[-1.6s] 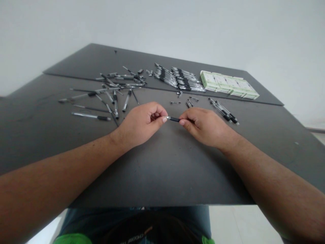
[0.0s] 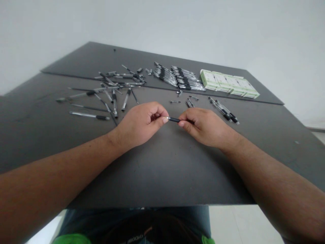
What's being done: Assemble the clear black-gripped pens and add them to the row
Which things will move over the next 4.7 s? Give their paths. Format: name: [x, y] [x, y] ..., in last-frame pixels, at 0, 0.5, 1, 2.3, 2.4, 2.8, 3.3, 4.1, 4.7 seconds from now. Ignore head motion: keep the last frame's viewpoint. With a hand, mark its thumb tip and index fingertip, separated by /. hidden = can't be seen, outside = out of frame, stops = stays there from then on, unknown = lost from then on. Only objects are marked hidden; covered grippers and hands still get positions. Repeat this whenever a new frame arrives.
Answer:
clear black-gripped pen: [176, 120] [176, 120] [176, 121] [198, 97] [190, 105] [177, 115] [184, 113] [180, 117] [180, 120]
clear pen cap with black clip: hidden hidden hidden [192, 109] [183, 117] [173, 127] [166, 110] [171, 117] [171, 120]
left hand: [166, 119]/[166, 120] [166, 119]/[166, 120] [166, 119]/[166, 120] [165, 121]/[167, 118] [166, 122]/[170, 116] [168, 126]/[170, 125] [161, 110]/[161, 108] [165, 116]/[167, 115] [167, 118]/[167, 117]
right hand: [179, 123]/[179, 125] [178, 124]/[180, 125] [180, 123]/[180, 124] [193, 110]/[194, 107] [185, 117]/[186, 112] [174, 128]/[176, 122] [188, 114]/[186, 118] [185, 119]/[180, 121] [185, 121]/[180, 123]

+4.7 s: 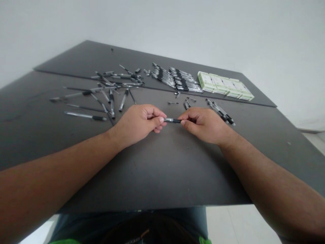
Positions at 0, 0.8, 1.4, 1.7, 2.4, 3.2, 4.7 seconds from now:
clear black-gripped pen: [178, 121] [172, 85] [164, 79] hidden hidden hidden hidden
clear black-gripped pen barrel: hidden hidden hidden hidden [219, 111] [213, 112] [208, 95]
left hand: [165, 119]/[165, 118] [166, 121]/[168, 120] [167, 123]/[171, 121] [167, 124]/[171, 123] [166, 126]/[169, 125] stops
right hand: [183, 122]/[178, 124] [174, 87]/[171, 86] [167, 83]/[165, 82] [174, 80]/[172, 81] [223, 105]/[221, 104] [215, 114]/[212, 113] [206, 95]/[206, 94]

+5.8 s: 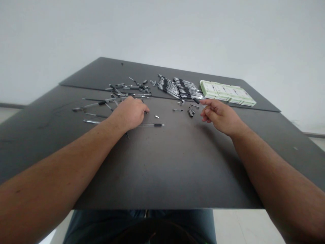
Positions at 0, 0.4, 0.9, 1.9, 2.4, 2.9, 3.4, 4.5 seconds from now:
clear black-gripped pen barrel: [199, 102] [197, 104] [197, 108] [213, 105] [211, 117] [203, 121] [195, 114] [196, 112]
thin ink refill: [155, 108] [159, 109] [165, 114] [175, 113] [178, 120] [174, 116] [172, 110] [171, 108]
right hand: [204, 111]/[199, 103] [201, 112]/[197, 104] [203, 117]/[197, 113] [197, 117]/[198, 111] [191, 119]/[193, 119] [189, 124]/[189, 122] [192, 119]/[193, 115] [196, 114]/[195, 116]

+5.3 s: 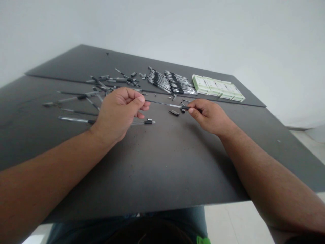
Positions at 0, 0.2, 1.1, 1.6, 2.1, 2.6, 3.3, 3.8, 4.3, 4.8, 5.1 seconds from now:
clear black-gripped pen barrel: [187, 108] [186, 109] [172, 121] [173, 124] [188, 106] [183, 110] [182, 112] [182, 112] [180, 114] stops
thin ink refill: [159, 103] [162, 105] [163, 120] [162, 122] hidden hidden hidden hidden hidden hidden hidden
left hand: [147, 96]/[142, 100] [150, 102]/[148, 102] [159, 122]/[160, 121] [160, 124]/[162, 123] [148, 110]/[149, 106] [143, 114]/[145, 113] [146, 118]/[148, 117] [147, 117]/[147, 116] [148, 117]/[154, 116] [147, 117]/[148, 119] [146, 117]/[148, 117]
right hand: [186, 110]/[186, 112] [186, 111]/[186, 113] [176, 124]/[170, 124] [176, 126]/[169, 126] [189, 111]/[184, 110] [185, 116]/[181, 115] [184, 117]/[180, 116] [183, 118]/[179, 116] [182, 120]/[177, 118] stops

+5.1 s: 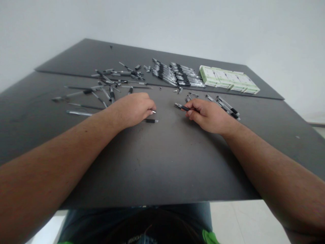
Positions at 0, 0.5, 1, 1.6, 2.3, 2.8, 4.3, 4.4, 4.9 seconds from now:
clear black-gripped pen barrel: [187, 109] [187, 110] [183, 112] [179, 115] [177, 117] [177, 116] [178, 118] stops
silver cone pen tip: [153, 112] [152, 110] [159, 105] [163, 105] [169, 114] [168, 114] [169, 117] stops
left hand: [151, 111]/[153, 112] [149, 110]/[149, 110] [157, 105]/[160, 105] [166, 107]/[163, 105] [167, 115]/[166, 114] [166, 115]/[166, 116] [166, 118]/[167, 119] stops
right hand: [189, 115]/[183, 112] [189, 115]/[183, 113] [186, 118]/[181, 116] [182, 121]/[179, 121] [181, 119]/[174, 118] [181, 119]/[180, 120] [179, 122]/[182, 122] stops

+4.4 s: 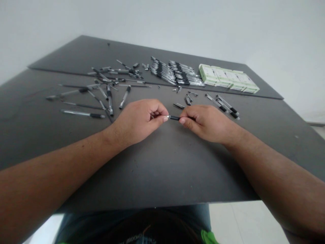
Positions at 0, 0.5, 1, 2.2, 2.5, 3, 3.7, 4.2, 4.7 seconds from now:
clear black-gripped pen barrel: [176, 119] [176, 119] [175, 119] [189, 99] [195, 98] [185, 113] [187, 111] [178, 118] [186, 109]
silver cone pen tip: [168, 117] [168, 117] [168, 118] [180, 92] [187, 90] [176, 110] [177, 108] [169, 117] [177, 103]
clear pen cap with black clip: [179, 106] [179, 106] [179, 106] [179, 106] [179, 106] [180, 106] [170, 113] [172, 113] [179, 109]
left hand: [165, 118]/[165, 119] [165, 118]/[165, 119] [164, 118]/[164, 119] [159, 111]/[159, 109] [158, 114]/[160, 113] [158, 114]/[161, 114] [159, 115]/[161, 116] [156, 110]/[159, 111] [160, 115]/[163, 115]
right hand: [178, 121]/[181, 123] [178, 122]/[181, 123] [179, 122]/[180, 124] [191, 105]/[190, 107] [195, 104]/[191, 102] [185, 116]/[181, 116] [184, 116]/[181, 110] [180, 121]/[171, 118] [182, 114]/[175, 111]

